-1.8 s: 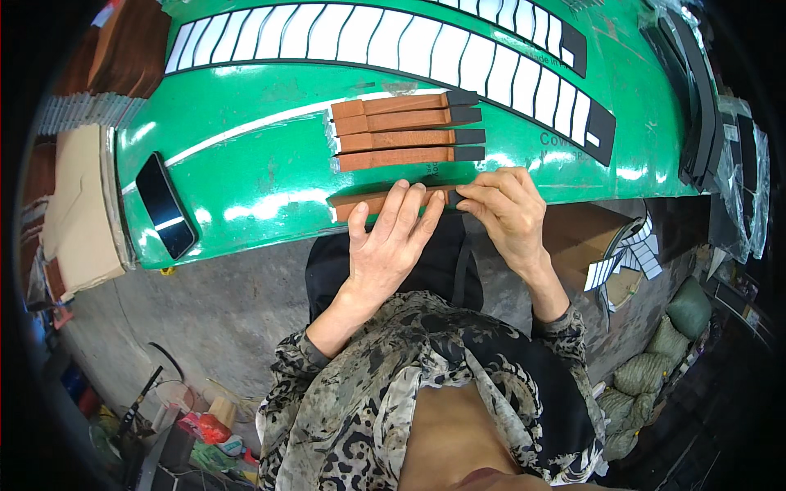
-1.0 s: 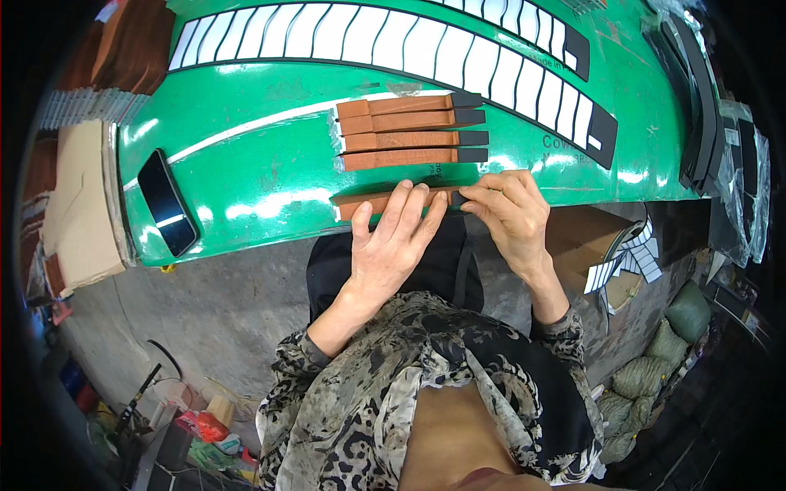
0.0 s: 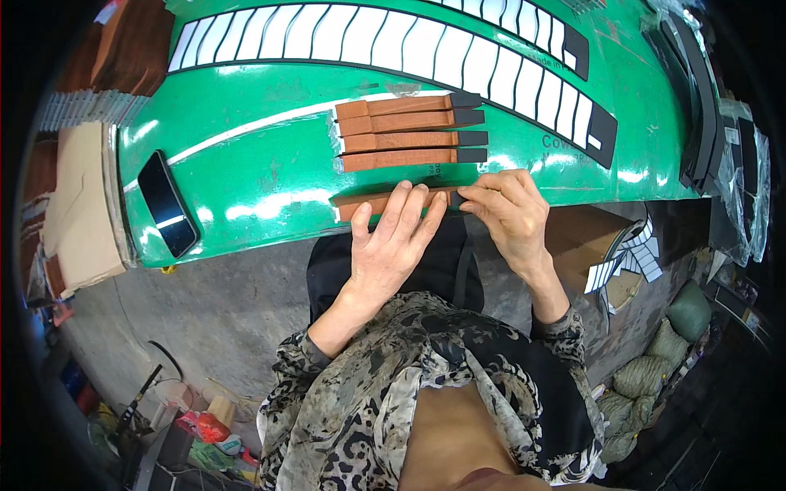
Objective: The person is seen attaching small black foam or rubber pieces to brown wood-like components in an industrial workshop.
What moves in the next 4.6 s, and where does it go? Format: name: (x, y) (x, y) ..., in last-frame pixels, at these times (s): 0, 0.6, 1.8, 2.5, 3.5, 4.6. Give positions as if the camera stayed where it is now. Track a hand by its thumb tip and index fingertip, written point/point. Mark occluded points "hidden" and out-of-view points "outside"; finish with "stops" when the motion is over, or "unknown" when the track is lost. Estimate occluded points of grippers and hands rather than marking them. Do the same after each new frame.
small black foam pad: hidden hidden hidden hidden (574, 52) (384, 210)
left hand: (418, 220)/(438, 198) (416, 220)/(438, 197) (412, 216)/(435, 194) (406, 217)/(441, 193) (374, 227)/(341, 189) (365, 218)/(350, 196)

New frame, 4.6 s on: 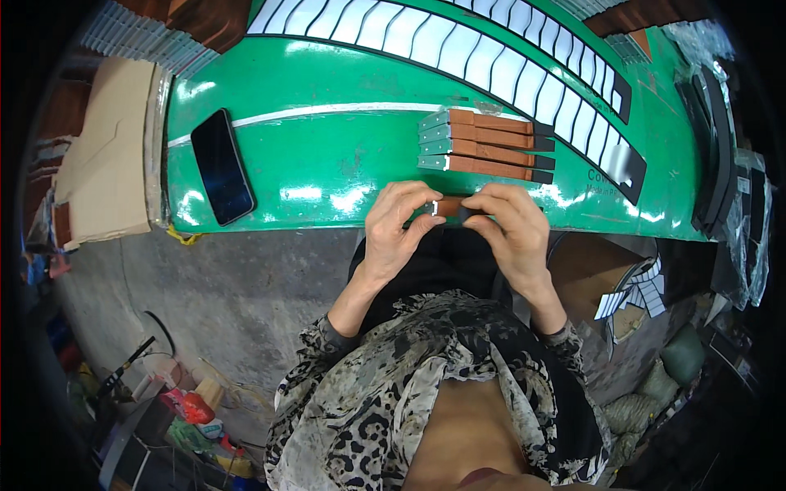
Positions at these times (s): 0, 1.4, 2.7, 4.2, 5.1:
small black foam pad: (467, 212) (446, 211) (448, 232) (445, 207) (445, 207)
left hand: (439, 218)/(432, 195) (443, 219)/(437, 199) (444, 239)/(440, 218) (439, 215)/(432, 195) (434, 215)/(432, 195)
right hand: (468, 223)/(473, 201) (456, 222)/(458, 202) (457, 238)/(464, 219) (462, 218)/(468, 203) (462, 221)/(466, 200)

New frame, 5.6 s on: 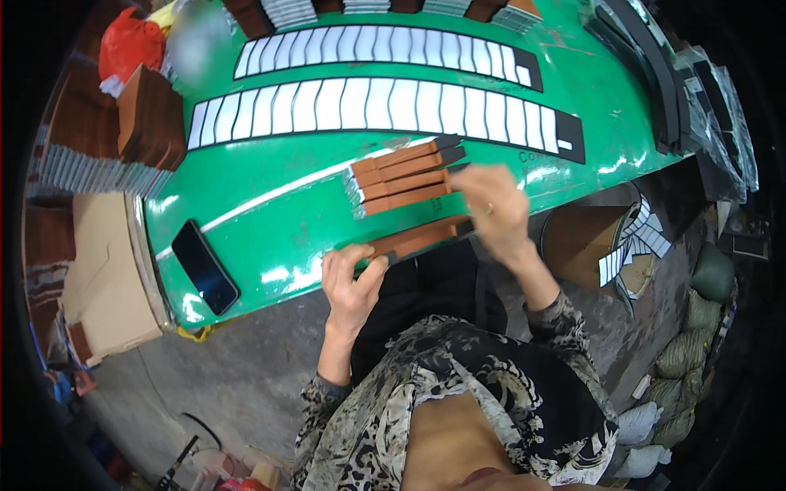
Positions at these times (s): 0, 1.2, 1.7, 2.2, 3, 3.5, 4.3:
brown wooden panel: (409, 196) (414, 202) (412, 208) (412, 213) stops
small black foam pad: hidden (536, 58) (432, 208) (389, 222) (386, 222) (383, 225) (379, 228)
left hand: (379, 264)/(381, 260) (373, 232)/(357, 210) (377, 233)/(367, 216) (386, 236)/(375, 218) (386, 234)/(374, 218) (386, 238)/(387, 225) (378, 238)/(371, 232)
right hand: (464, 187)/(454, 178) (541, 52)/(534, 52) (436, 214)/(423, 201) (399, 229)/(389, 210) (398, 229)/(387, 210) (399, 232)/(388, 211) (506, 120)/(505, 110)

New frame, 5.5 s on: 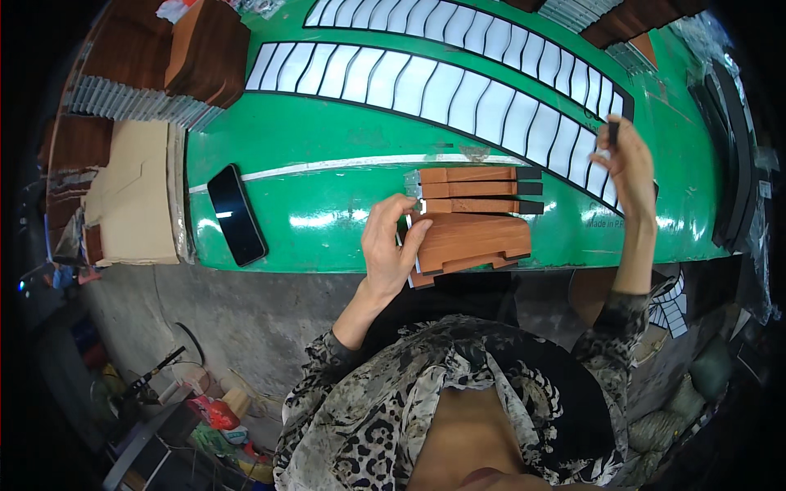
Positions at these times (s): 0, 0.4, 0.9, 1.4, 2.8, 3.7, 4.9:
brown wooden panel: (473, 206) (473, 213) (473, 217) (475, 218) (482, 222) (486, 208) (480, 213)
small black foam pad: (613, 133) (459, 228) (443, 224) (442, 225) (456, 225) (448, 204) (446, 211)
left hand: (426, 222)/(409, 197) (434, 227)/(430, 210) (439, 231)/(435, 212) (433, 230)/(434, 212) (440, 239)/(440, 236) (415, 221)/(415, 209) (425, 200)/(417, 178)
right hand: (617, 128)/(600, 120) (465, 236)/(469, 215) (454, 235)/(456, 215) (454, 235)/(456, 216) (484, 235)/(486, 220) (623, 96)/(621, 89) (469, 194)/(467, 178)

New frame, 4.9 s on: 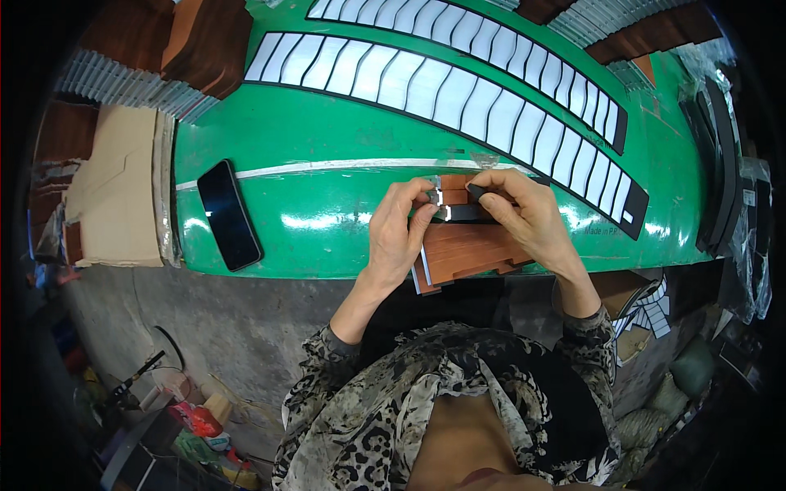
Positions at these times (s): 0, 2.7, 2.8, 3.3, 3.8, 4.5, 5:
brown wooden panel: (479, 196) (481, 195) (483, 195) (495, 195) (485, 202) stops
small black foam pad: (476, 193) (453, 194) (453, 195) (462, 194) (441, 209) (425, 218) (433, 214)
black and white foam pad backing sheet: (481, 37) (481, 37) (481, 37) (481, 37) (481, 37) (493, 52) (488, 49)
left hand: (434, 206)/(428, 183) (435, 203)/(434, 183) (435, 204)/(433, 185) (435, 205)/(443, 184) (412, 216)/(434, 202) (408, 221)/(413, 202) (412, 219)/(419, 202)
right hand: (482, 201)/(479, 185) (463, 205)/(465, 185) (463, 206)/(465, 186) (523, 179)/(521, 156) (622, 122)/(623, 117) (615, 141)/(618, 147) (619, 138)/(611, 139)

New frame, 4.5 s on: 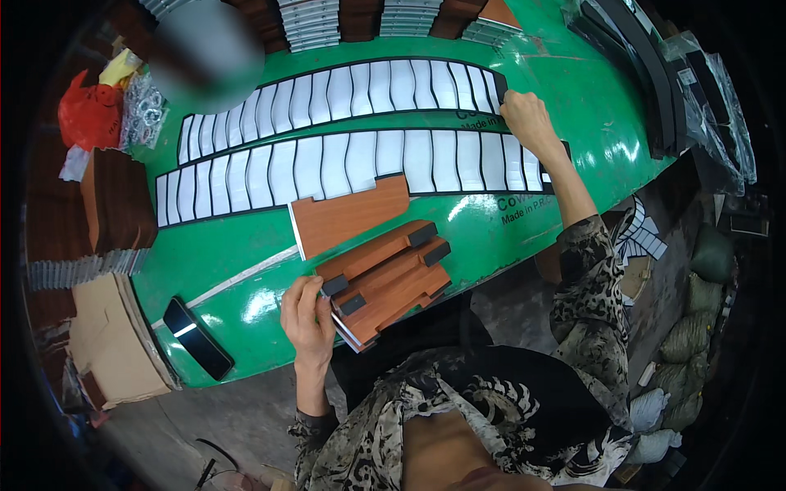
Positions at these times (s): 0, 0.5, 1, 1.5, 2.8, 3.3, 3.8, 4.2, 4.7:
black and white foam pad backing sheet: (341, 92) (336, 92) (334, 93) (330, 94) (325, 93) (324, 93) (315, 94) stops
right hand: (506, 107)/(513, 111) (507, 102)/(503, 106) (490, 108)/(501, 109) (502, 104)/(507, 107) (492, 102)/(498, 104) (491, 101)/(499, 99) (494, 111)/(485, 94) (488, 111)/(480, 94) (485, 111)/(486, 94)

